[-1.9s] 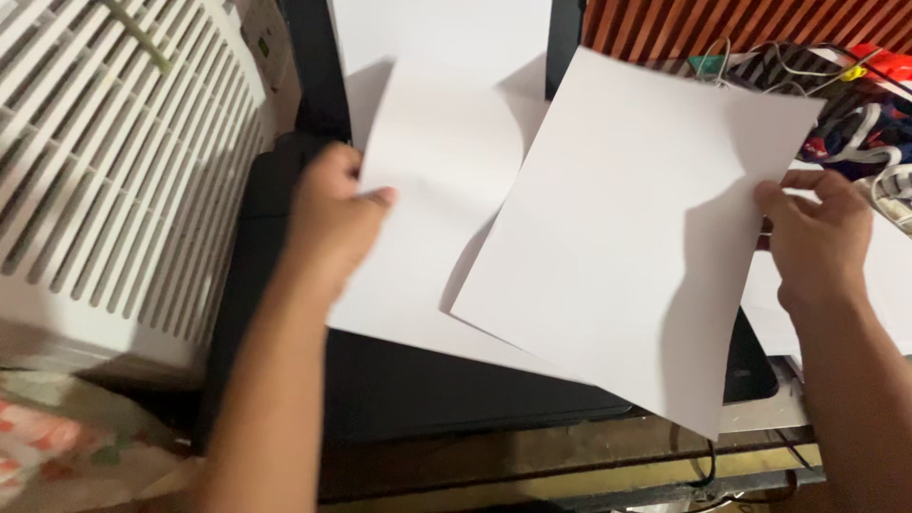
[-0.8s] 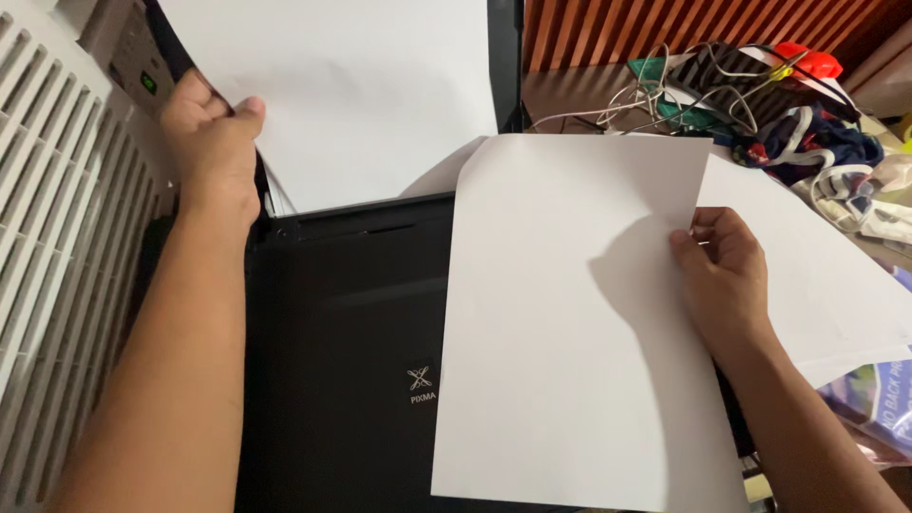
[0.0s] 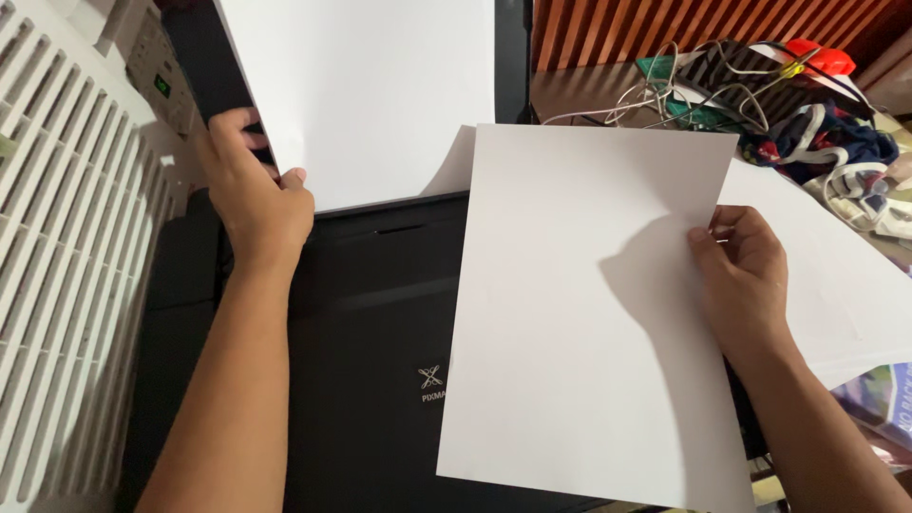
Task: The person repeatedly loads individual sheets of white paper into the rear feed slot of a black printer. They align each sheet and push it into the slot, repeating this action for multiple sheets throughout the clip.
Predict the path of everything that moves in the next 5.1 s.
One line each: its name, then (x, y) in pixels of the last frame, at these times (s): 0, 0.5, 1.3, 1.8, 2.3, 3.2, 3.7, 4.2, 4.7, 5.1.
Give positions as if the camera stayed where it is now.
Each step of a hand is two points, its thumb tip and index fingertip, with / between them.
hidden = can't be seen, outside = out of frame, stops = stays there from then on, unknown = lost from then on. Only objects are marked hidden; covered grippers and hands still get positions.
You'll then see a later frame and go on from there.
white paper sheet: (593, 296) (606, 281) (443, 100) (372, 76) (371, 78) (371, 60) (392, 130) stops
white paper sheet: (819, 271) (819, 271) (819, 271) (819, 271) (819, 271) (819, 271) (819, 271) (819, 271) (803, 274) (776, 262)
left hand: (297, 179)/(254, 126) (337, 161)/(313, 142) (318, 124)/(314, 129) (278, 129)/(269, 131) (265, 152)/(257, 150) (309, 183)/(256, 139) (361, 222)/(302, 174) (365, 244)/(323, 209) (369, 252)/(335, 218) (367, 254)/(336, 221)
right hand: (694, 231)/(694, 225) (722, 213)/(728, 217) (669, 159)/(663, 153) (645, 184)/(643, 176) (637, 189)/(635, 178) (754, 224)/(775, 206) (700, 344)/(745, 270) (727, 338)/(751, 283) (720, 334)/(751, 276) (823, 275)/(825, 269)

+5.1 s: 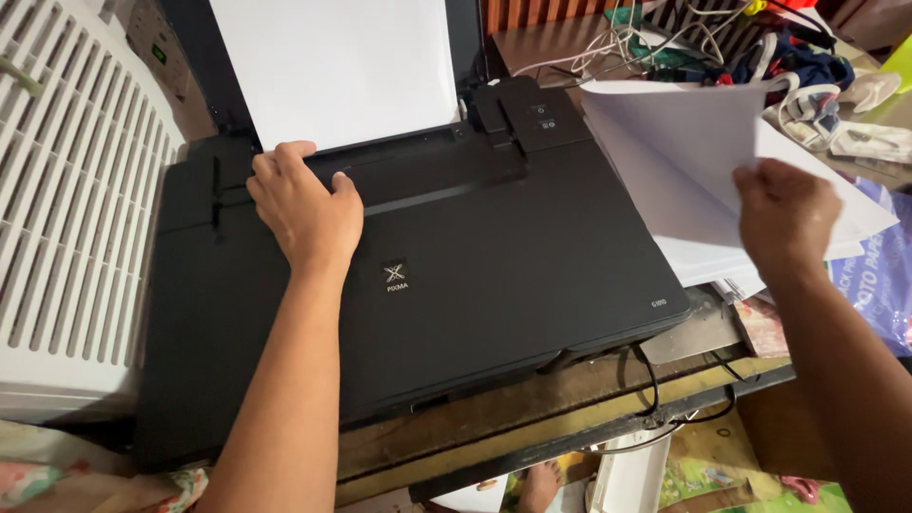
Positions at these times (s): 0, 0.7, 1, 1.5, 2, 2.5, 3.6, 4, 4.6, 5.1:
white paper sheet: (684, 157) (598, 169) (568, 201) (575, 203) (577, 201) (570, 199) (412, 52) outside (339, 34) (352, 30)
left hand: (337, 180)/(307, 151) (453, 200)/(454, 203) (444, 204)/(461, 207) (447, 188)/(467, 197) (454, 183)/(473, 207) (457, 212)/(462, 207) (377, 64)/(386, 72) outside (269, 71)/(264, 60) (263, 63)/(252, 57)
right hand: (738, 173)/(743, 170) (513, 245)/(517, 225) (481, 260)/(506, 225) (488, 264)/(503, 233) (490, 268)/(504, 235) (507, 241)/(509, 242) (418, 197)/(405, 186) (434, 167)/(440, 126) (449, 167)/(446, 150) (456, 168)/(451, 160)

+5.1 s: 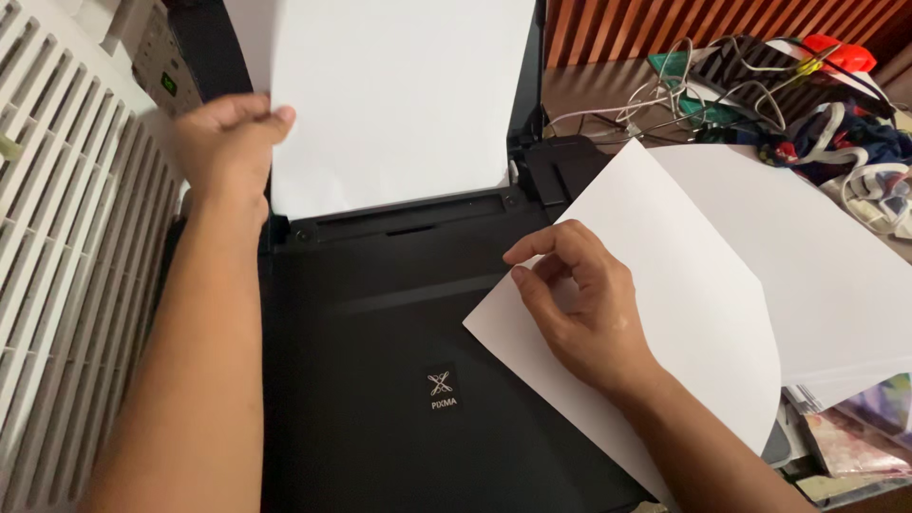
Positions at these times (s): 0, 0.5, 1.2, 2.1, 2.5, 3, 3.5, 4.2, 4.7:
white paper sheet: (396, 83) (383, 78) (390, 75) (404, 103) (404, 103) (404, 103) (404, 103) (404, 103) hidden
white paper sheet: (648, 306) (648, 306) (648, 306) (653, 333) (668, 325) (684, 336) (673, 325) (671, 262) (475, 58)
white paper sheet: hidden hidden hidden hidden hidden hidden (526, 347) (636, 311) (636, 311)
left hand: (289, 115)/(277, 107) (289, 172)/(276, 169) (300, 195)/(275, 172) (549, 292)/(515, 260) (541, 292)/(523, 283) (560, 296)/(582, 311) (534, 369)/(518, 301) (490, 308)/(485, 286) (419, 118)/(398, 85)
right hand: (521, 273)/(517, 265) (521, 276)/(516, 268) (542, 260)/(536, 248) (740, 276)/(739, 262) (546, 403)/(595, 279) (558, 432)/(594, 286) (598, 384)/(597, 322) (624, 316)/(651, 307) (514, 341)/(510, 277)

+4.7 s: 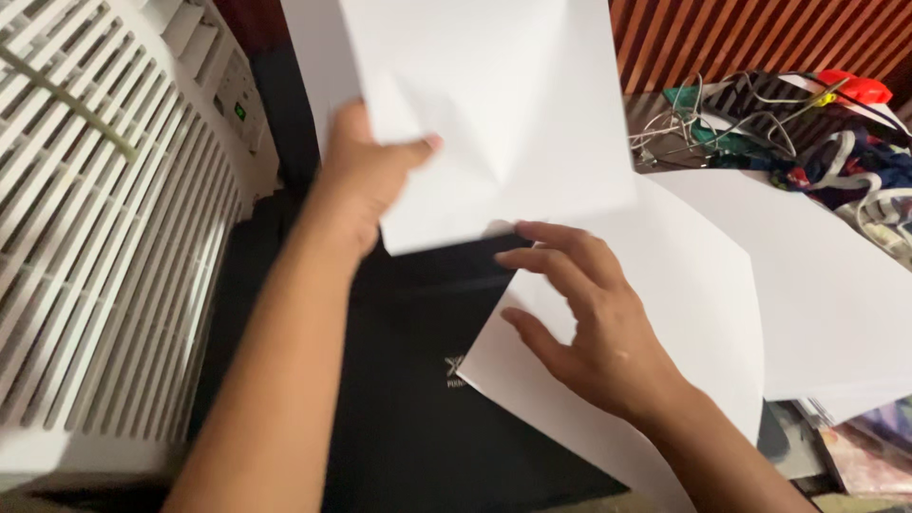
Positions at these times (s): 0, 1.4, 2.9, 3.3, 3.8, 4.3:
white paper sheet: (484, 93) (426, 88) (421, 101) (419, 103) (429, 100) (415, 103)
left hand: (439, 139)/(423, 115) (361, 132)/(346, 137) (349, 169)/(331, 172) (351, 193)/(336, 195) (349, 193)/(334, 192) (337, 155)/(326, 159)
right hand: (512, 318)/(507, 263) (522, 302)/(520, 273) stops

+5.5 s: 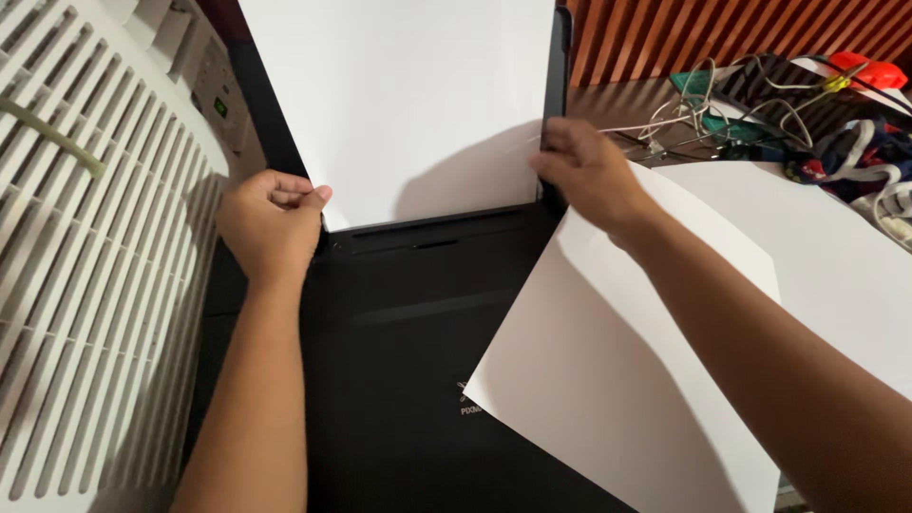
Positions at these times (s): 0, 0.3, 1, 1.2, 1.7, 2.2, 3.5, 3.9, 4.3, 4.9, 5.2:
white paper sheet: (641, 342) (641, 342) (641, 342) (641, 342) (641, 342) (652, 289) (419, 98) (431, 99) (414, 97) (421, 93) (421, 104)
left hand: (324, 191)/(306, 189) (334, 192)/(314, 183) (322, 202)/(316, 193) (335, 224)/(320, 216) (356, 219)/(325, 185) (556, 262)/(513, 229) (320, 157)/(315, 156) (326, 193)/(294, 164) (341, 210)/(321, 196) (338, 212)/(330, 209) (341, 232)/(334, 226)
right hand: (530, 155)/(535, 129) (504, 164)/(515, 134) (516, 207)/(551, 167) (490, 213)/(531, 162) (697, 216)/(753, 168) (778, 216)/(793, 201) (639, 203)/(644, 186) (568, 179)/(584, 145) (479, 177)/(537, 124) (535, 161)/(538, 148) (497, 204)/(551, 156)

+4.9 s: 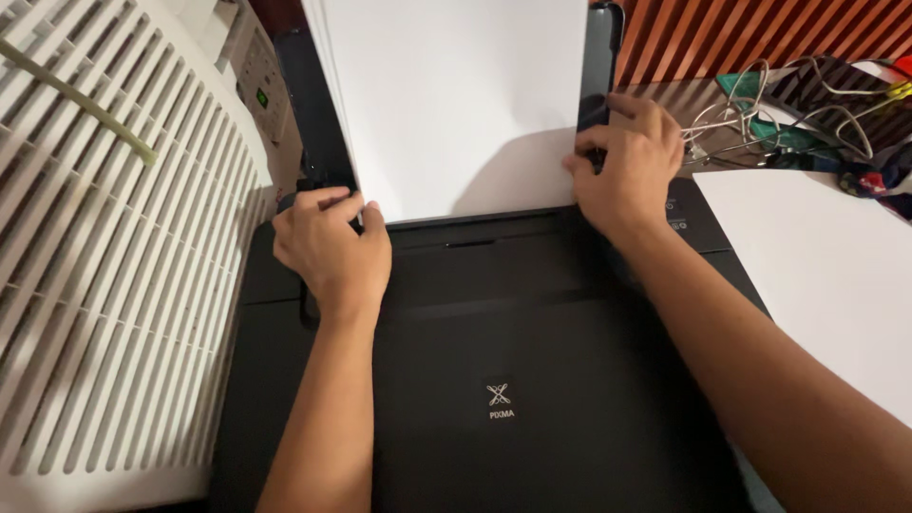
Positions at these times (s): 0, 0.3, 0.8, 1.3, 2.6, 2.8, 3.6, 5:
white paper sheet: (826, 285) (826, 285) (826, 285) (826, 285) (826, 285) (826, 285) (826, 285) (732, 216)
left hand: (370, 209)/(363, 206) (373, 230)/(366, 223) (380, 241)/(364, 240) (384, 242)/(371, 230) (434, 285)/(404, 264) (436, 286)/(408, 267) (437, 289)/(408, 266) (439, 281)/(438, 273)
right hand: (572, 166)/(575, 154) (530, 208)/(588, 162) (533, 211)/(586, 162) (538, 220)/(578, 169) (771, 374)/(825, 326) (768, 370)/(812, 327) (764, 375)/(829, 330) (724, 292)/(766, 313)

